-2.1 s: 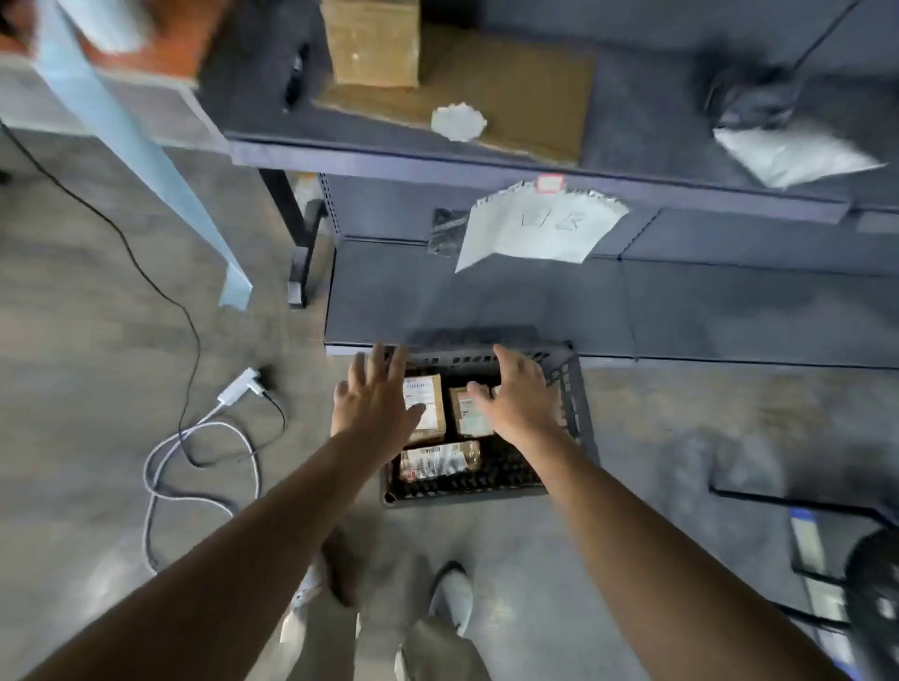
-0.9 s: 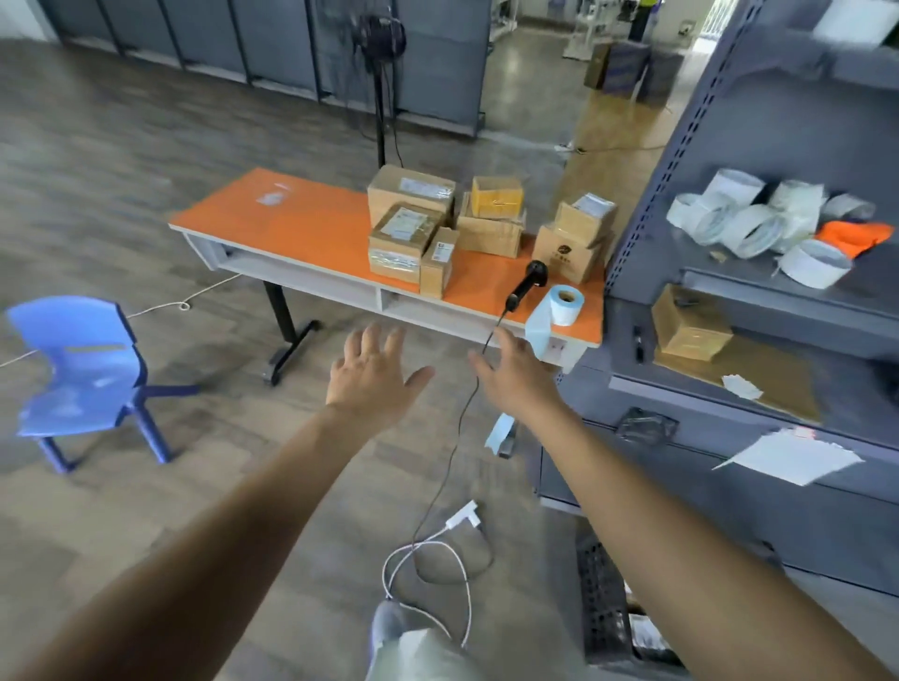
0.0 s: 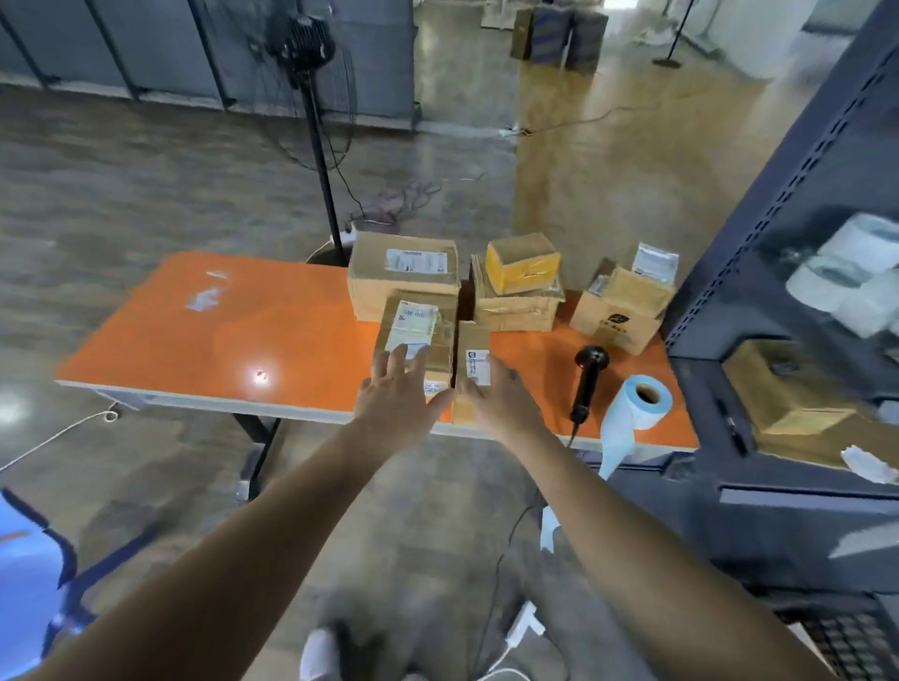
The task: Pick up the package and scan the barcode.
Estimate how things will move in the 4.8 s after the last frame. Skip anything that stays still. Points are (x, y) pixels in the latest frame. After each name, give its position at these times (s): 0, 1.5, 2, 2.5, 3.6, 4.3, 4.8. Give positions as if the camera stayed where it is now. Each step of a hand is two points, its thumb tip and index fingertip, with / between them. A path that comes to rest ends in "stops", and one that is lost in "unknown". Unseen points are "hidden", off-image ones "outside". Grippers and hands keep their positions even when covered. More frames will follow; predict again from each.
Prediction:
small flat cardboard package: (473, 359) (516, 329) (526, 336) (533, 347) (525, 341) (539, 338) (543, 333)
black barcode scanner: (586, 379) (586, 379) (586, 379) (586, 379) (587, 376) (623, 340) (593, 335)
left hand: (453, 384)/(425, 340) (533, 322)/(521, 335) (512, 326)/(524, 333) (514, 323)/(503, 314) (498, 327)/(492, 334) (517, 320)/(502, 320) (515, 316)/(503, 317)
right hand: (463, 376)/(486, 354) (530, 332)/(523, 331) (546, 340)/(547, 351) (562, 352)/(561, 345) (595, 355)/(600, 363) (613, 333)/(610, 346) (587, 332)/(582, 348)

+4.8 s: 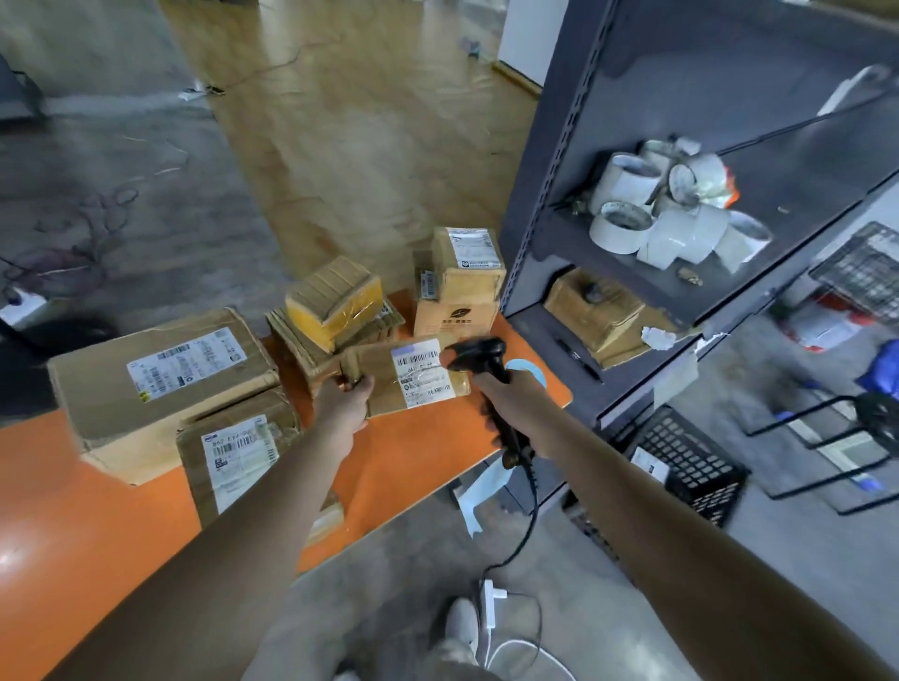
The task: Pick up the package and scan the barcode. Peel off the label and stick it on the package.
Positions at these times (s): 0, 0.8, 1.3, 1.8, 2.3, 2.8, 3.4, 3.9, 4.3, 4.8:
small flat cardboard package: (407, 375) (409, 380) (404, 399) (397, 403) (415, 388) (398, 388) stops
black barcode scanner: (492, 386) (513, 407) (508, 397) (479, 389) (478, 388) (488, 400) stops
light blue label roll: (525, 376) (525, 376) (525, 376) (525, 376) (525, 376) (523, 375) (531, 355) (531, 332) (524, 328) (523, 328)
left hand: (371, 375)/(353, 378) (375, 379)/(347, 380) (366, 402)/(355, 421) (354, 406)/(340, 422) (427, 378)/(384, 358) (501, 387)/(472, 355) (509, 370)/(487, 338) (524, 354)/(495, 311) (516, 350)/(487, 315) (514, 360)/(496, 313)
right hand: (475, 378)/(477, 396) (492, 400)/(493, 417) (489, 391)/(491, 403) (468, 397)/(472, 401) (476, 379)/(477, 381) (506, 383)/(512, 370) (531, 366)/(531, 335) (533, 364)/(539, 316) (531, 359)/(536, 318) (537, 329)/(529, 320)

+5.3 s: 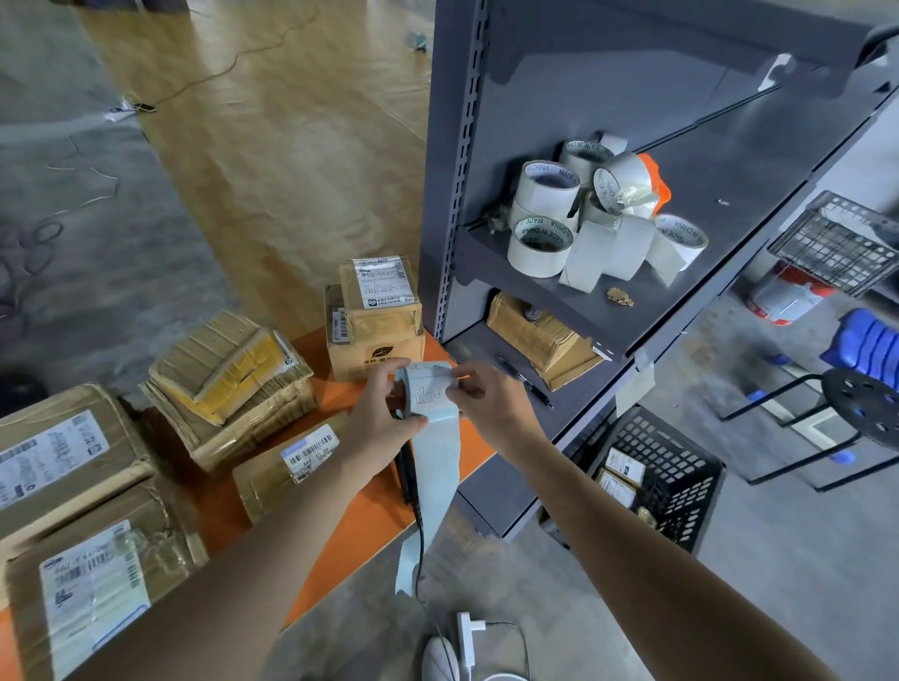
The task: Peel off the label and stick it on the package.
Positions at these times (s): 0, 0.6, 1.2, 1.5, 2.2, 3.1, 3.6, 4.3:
light blue label roll: (427, 390) (432, 393) (425, 398) (428, 401) (476, 419) (456, 412) (448, 417) (452, 423)
small white sticker label: (433, 393) (441, 395) (443, 396) (437, 398) (456, 395) (415, 381) (403, 397) (346, 411)
left hand: (426, 423)/(413, 362) (430, 421)/(421, 365) (427, 415)/(410, 364) (426, 418)/(409, 379) (431, 395)/(432, 398) (391, 388)/(395, 388) (383, 408)/(389, 410) (329, 428)/(334, 432)
right hand: (451, 389)/(450, 376) (464, 386)/(461, 383) (477, 381)/(467, 386) (459, 394)/(458, 400) (477, 393)/(475, 396) (465, 412)/(468, 375) (444, 429)/(449, 396) (379, 400)/(376, 408)

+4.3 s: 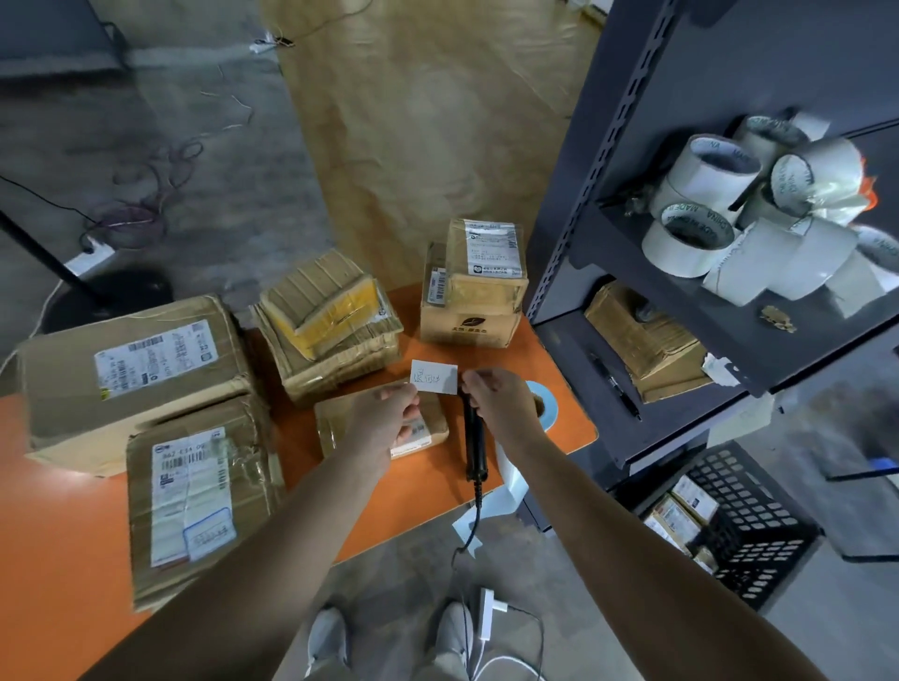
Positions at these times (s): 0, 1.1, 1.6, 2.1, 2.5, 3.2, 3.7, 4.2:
small flat cardboard package: (379, 420) (379, 420) (379, 420) (379, 420) (379, 420) (373, 422) (389, 415) (450, 479)
small white sticker label: (434, 376) (367, 392) (356, 435) (358, 438) (364, 439) (359, 439) (372, 430) (413, 479)
left hand: (414, 389)/(419, 395) (326, 407)/(336, 411) (316, 449)/(326, 427) (321, 466)/(330, 438) (326, 463)/(339, 425) (352, 447)/(336, 446) (343, 420)/(338, 426) (376, 458)/(367, 464)
right hand: (468, 373)/(463, 380) (398, 379)/(392, 393) (381, 415)/(386, 437) (377, 418)/(394, 430) (365, 423)/(397, 426) (371, 425)/(426, 371) (394, 398)/(455, 339) (494, 446)/(557, 399)

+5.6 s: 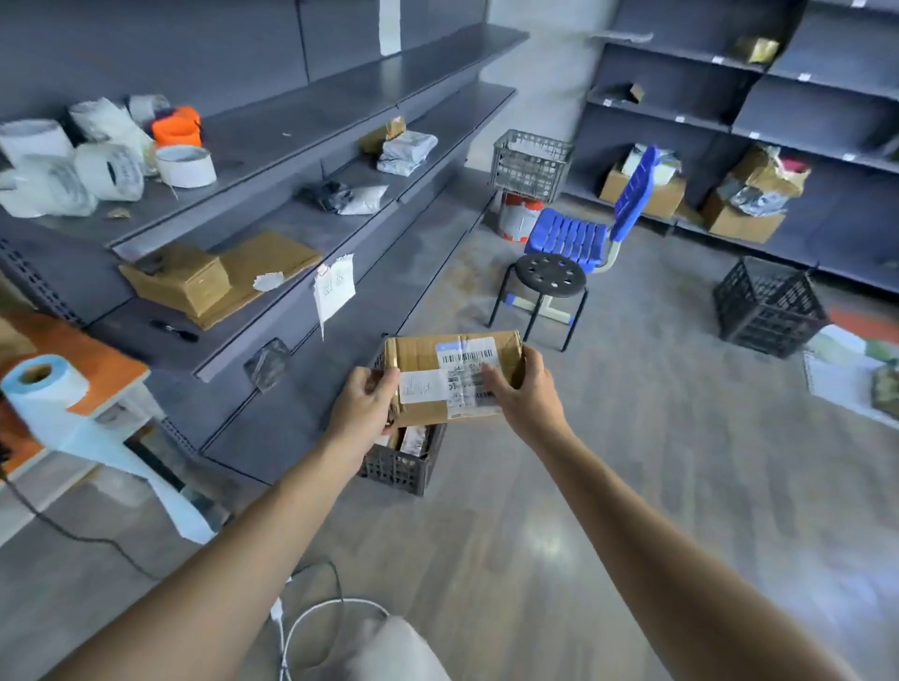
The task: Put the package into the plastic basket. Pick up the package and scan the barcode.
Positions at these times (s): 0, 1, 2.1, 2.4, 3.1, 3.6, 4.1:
small flat cardboard package: (452, 376) (413, 310) (390, 402) stops
small white sticker label: (421, 386) (408, 327) (390, 412) (392, 399) stops
left hand: (394, 364)/(388, 380) (393, 311)/(395, 324) (401, 401)/(376, 413) (402, 398)/(376, 392) (392, 304)/(355, 303) (330, 329)/(271, 328) (35, 520)/outside
right hand: (483, 363)/(512, 346) (424, 287)/(427, 279) (399, 389)/(392, 380) (402, 375)/(395, 365) (389, 293)/(370, 277) (323, 305)/(292, 283) (46, 448)/outside

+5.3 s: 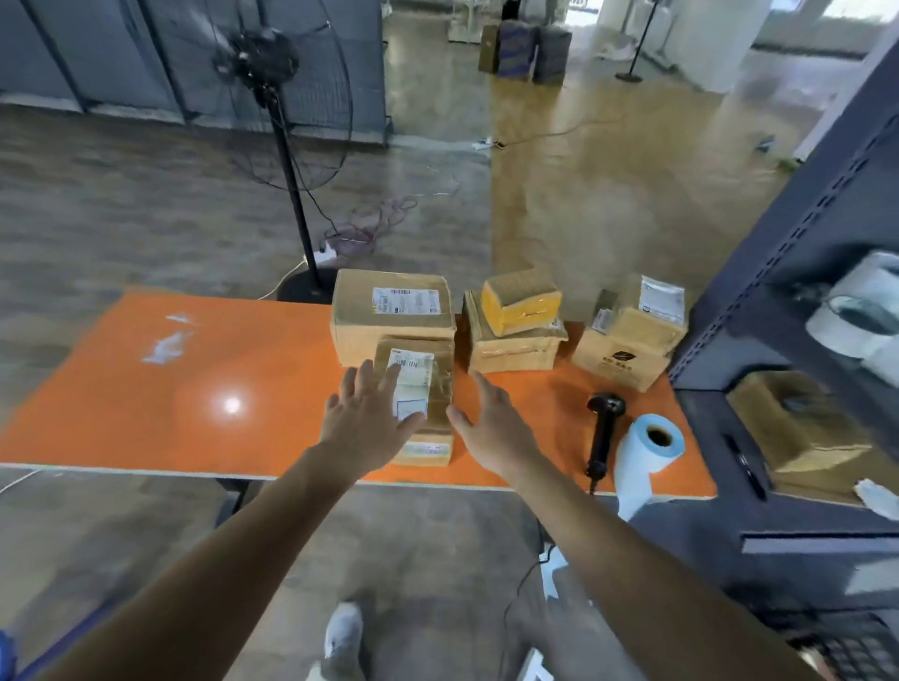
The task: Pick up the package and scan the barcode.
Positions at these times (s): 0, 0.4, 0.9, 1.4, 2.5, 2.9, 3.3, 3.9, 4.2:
black barcode scanner: (603, 433) (603, 433) (603, 433) (603, 433) (606, 410) (583, 382) (511, 392) (507, 382) (509, 381)
medium cardboard package with blue-edged sticker: (416, 395) (415, 397) (490, 409) (521, 414) (518, 419) (490, 398) (471, 398) stops
left hand: (424, 411)/(394, 357) (408, 398)/(381, 372) (487, 410)/(470, 373) (514, 414)/(493, 391) (508, 408)/(493, 405) (473, 395)/(456, 387) (448, 393)/(436, 385) (449, 397)/(436, 389) (450, 400)/(436, 388)
right hand: (447, 403)/(474, 368) (437, 387)/(469, 380) (510, 394)/(530, 393) (559, 406)/(569, 406) (591, 410)/(609, 413) (567, 386)/(577, 382) (493, 383)/(492, 392) stops

